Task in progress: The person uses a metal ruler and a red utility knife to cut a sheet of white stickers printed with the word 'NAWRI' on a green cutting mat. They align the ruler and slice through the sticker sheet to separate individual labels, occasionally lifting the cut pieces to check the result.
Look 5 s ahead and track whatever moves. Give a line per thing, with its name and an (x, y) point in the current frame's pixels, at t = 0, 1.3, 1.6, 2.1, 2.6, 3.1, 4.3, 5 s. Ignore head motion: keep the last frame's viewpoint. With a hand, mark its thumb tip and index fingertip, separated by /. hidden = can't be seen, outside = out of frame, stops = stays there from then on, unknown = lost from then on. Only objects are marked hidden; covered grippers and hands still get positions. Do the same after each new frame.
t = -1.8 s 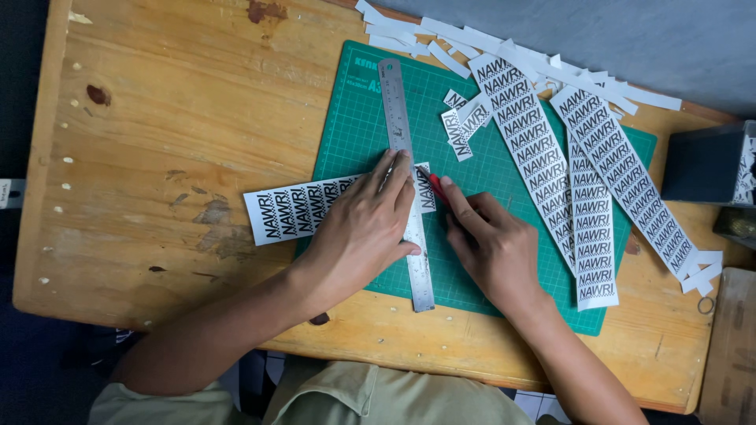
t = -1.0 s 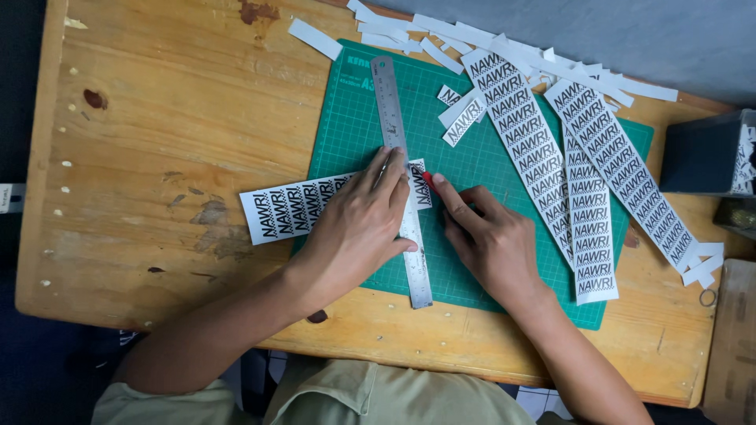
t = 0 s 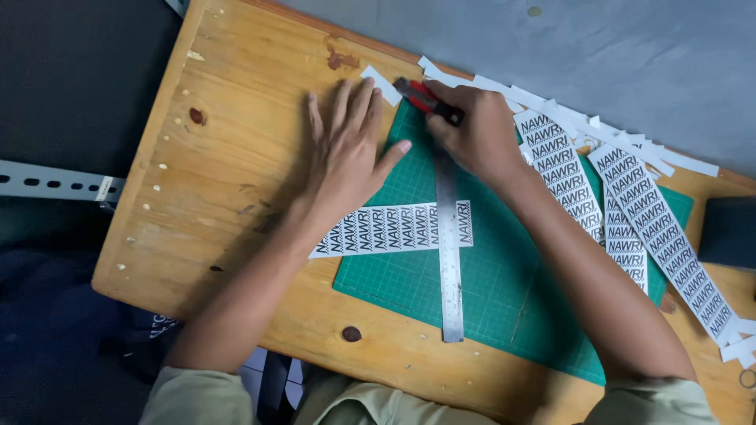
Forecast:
red utility knife: (428, 102) (554, 216) (526, 238) (527, 233) (481, 234) (476, 236) (466, 234) (491, 291)
short NAWRI sticker sheet: (390, 229) (390, 229) (390, 229) (390, 229) (389, 229) (385, 230) (383, 231) (375, 231)
single NAWRI label: (382, 85) (510, 178) stops
left hand: (409, 143)/(380, 91) (455, 214)/(475, 185) (463, 257)/(460, 196) (457, 266)/(452, 204) (453, 281)/(447, 210) (454, 280)/(448, 211) (437, 246)/(441, 216) (457, 280)/(449, 205)
right hand: (437, 120)/(424, 83) (554, 238)/(566, 204) (522, 256)/(532, 219) (525, 254)/(534, 226) (477, 253)/(484, 212) (466, 252)/(473, 208) (471, 260)/(468, 214) (484, 310)/(491, 261)

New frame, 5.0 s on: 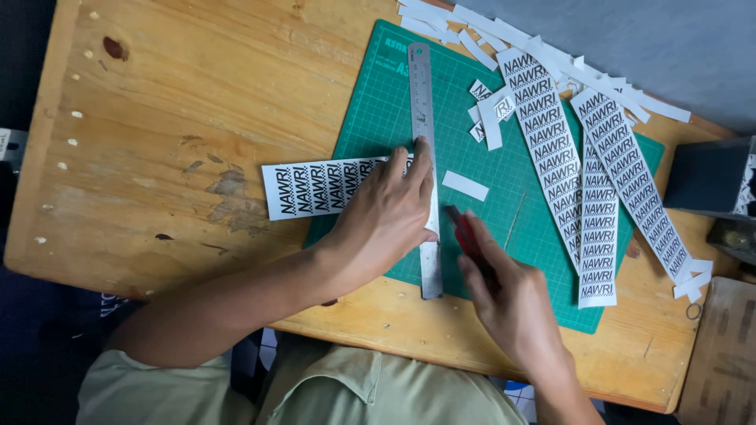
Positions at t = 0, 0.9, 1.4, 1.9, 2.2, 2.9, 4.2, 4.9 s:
metal ruler: (425, 171) (426, 174) (426, 174) (426, 174) (426, 174) (425, 174) (402, 177) (408, 172)
red utility knife: (471, 244) (513, 221) (509, 221) (506, 210) (506, 215) (492, 185) (469, 209) (469, 211)
single NAWRI label: (465, 185) (469, 189) (475, 155) (488, 149) (470, 108) stops
left hand: (436, 235)/(428, 155) (450, 232)/(449, 198) (472, 225)/(484, 166) (484, 213)/(493, 153) (461, 178)/(470, 131) (433, 220)/(424, 141) (400, 232)/(400, 152) (416, 218)/(415, 131)
right hand: (464, 264)/(471, 214) (518, 241)/(511, 203) (502, 237)/(507, 193) (499, 224)/(506, 183) (497, 228)/(507, 187) (483, 202)/(498, 162) (470, 227)/(474, 189) (467, 228)/(472, 190)

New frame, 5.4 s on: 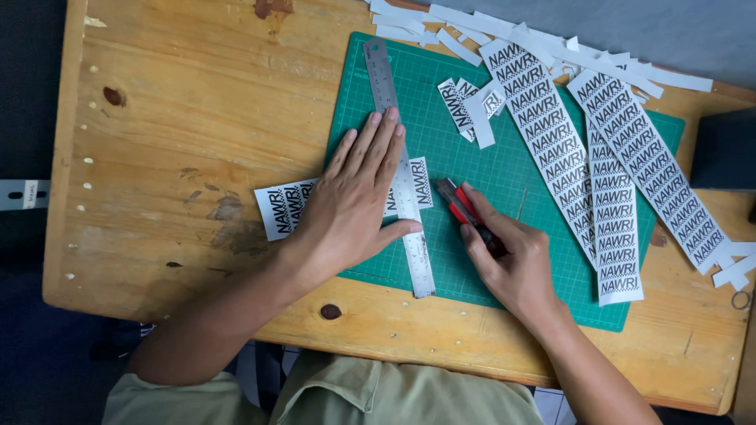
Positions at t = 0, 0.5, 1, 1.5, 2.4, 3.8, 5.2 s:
red utility knife: (465, 213) (466, 213) (465, 213) (464, 212) (465, 212) (436, 195) (423, 190)
left hand: (423, 229)/(401, 128) (424, 226)/(405, 130) (424, 227)/(404, 129) (424, 227)/(404, 129) (423, 230)/(404, 138) (423, 241)/(404, 181) (411, 255)/(398, 195)
right hand: (468, 231)/(469, 192) (465, 229)/(468, 187) (465, 229)/(468, 187) (465, 230)/(468, 187) (465, 230)/(468, 188) (433, 221)/(437, 167) (436, 219)/(423, 166)

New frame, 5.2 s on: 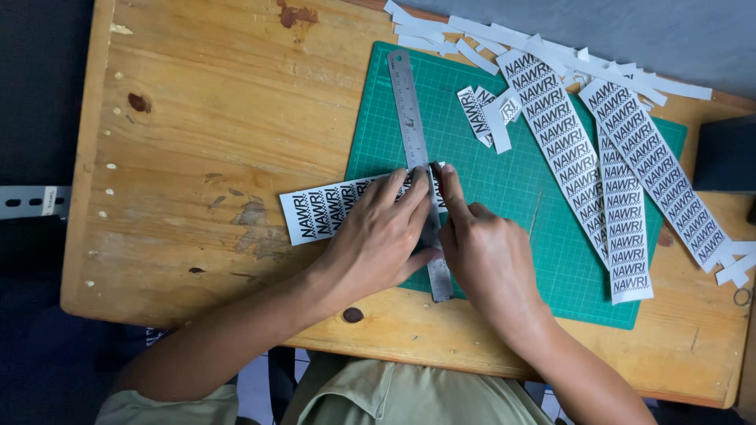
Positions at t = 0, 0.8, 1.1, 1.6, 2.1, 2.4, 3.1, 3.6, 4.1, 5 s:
red utility knife: (445, 195) (475, 258) (467, 207) (447, 192) (477, 215) (486, 213) (515, 193) (527, 183) (510, 194) (486, 207)
short NAWRI sticker sheet: (364, 204) (366, 205) (368, 207) (364, 206) (358, 208) (360, 210) (365, 215) (361, 211) (387, 203) (390, 200)
single NAWRI label: hidden hidden hidden hidden (445, 192) (445, 192) (475, 151) (476, 120) stops
left hand: (434, 258)/(423, 200) (446, 255)/(429, 186) (436, 255)/(426, 191) (430, 257)/(425, 194) (437, 255)/(432, 188) (448, 250)/(444, 183) (481, 234)/(500, 149) (408, 181)/(435, 140) (421, 192)/(435, 133) (451, 228)/(437, 157)
right hand: (458, 223)/(446, 172) (475, 279)/(468, 225) (470, 233)/(466, 183) (453, 220)/(448, 169) (475, 240)/(472, 190) (480, 234)/(475, 189) (505, 212)/(514, 170) (522, 205)/(532, 159) (505, 217)/(515, 171) (484, 229)/(485, 183)

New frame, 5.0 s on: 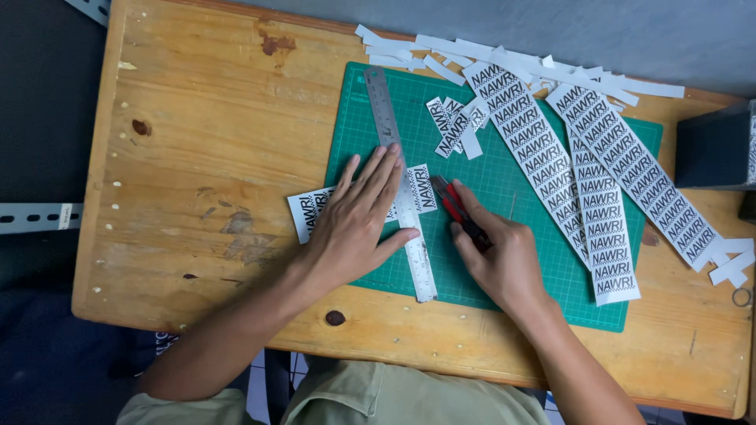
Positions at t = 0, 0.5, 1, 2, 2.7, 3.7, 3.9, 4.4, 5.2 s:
red utility knife: (457, 210) (503, 180) (486, 179) (536, 184) (531, 195) (558, 173) (559, 174) (555, 173) (548, 182)
single NAWRI label: (469, 139) (469, 139) (452, 136) (515, 116) (487, 147) (477, 195) (474, 196) stops
left hand: (422, 230)/(404, 164) (436, 236)/(420, 171) (463, 217)/(452, 155) (507, 211)/(524, 140) (498, 177)/(505, 154) (472, 199)/(471, 200) (468, 197)/(467, 200) (465, 194)/(465, 199) (484, 190)/(476, 187)
right hand: (457, 231)/(455, 187) (498, 202)/(507, 153) (484, 195)/(487, 155) (526, 192)/(541, 148) (526, 216)/(530, 172) (520, 193)/(537, 167) (522, 192)/(536, 167) (522, 195)/(535, 167) (517, 209)/(530, 184)

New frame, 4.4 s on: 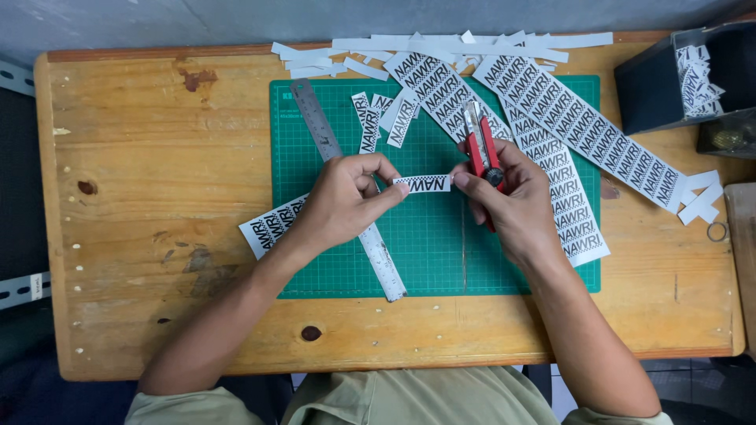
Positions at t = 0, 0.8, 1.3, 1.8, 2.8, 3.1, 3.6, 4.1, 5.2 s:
red utility knife: (482, 150) (476, 160) (636, 126) (753, 128) (477, 137) (500, 133) (521, 129) (513, 134) (514, 134)
single NAWRI label: (422, 184) (422, 185) (587, 78) (706, 85) stops
single NAWRI label: (364, 114) (364, 114) (364, 114) (364, 114) (417, 146) (435, 151) (438, 141) (439, 136) (443, 147)
single NAWRI label: (400, 124) (400, 124) (400, 124) (400, 124) (425, 146) (442, 149) (450, 164) (446, 164) (442, 160)
left hand: (400, 189)/(402, 193) (415, 182)/(409, 180) (582, 211)/(604, 127) (742, 129)/(743, 68) (415, 146)/(415, 143) (436, 156)/(434, 156) (426, 145)/(435, 154) (423, 143)/(433, 149) (434, 163)/(437, 158)
right hand: (454, 178)/(463, 148) (452, 193)/(460, 166) (609, 119)/(618, 111) (749, 115)/(749, 105) (455, 154)/(469, 133) (478, 141)/(478, 132) (479, 153)/(496, 127) (466, 170)/(487, 136) (473, 155)/(492, 142)

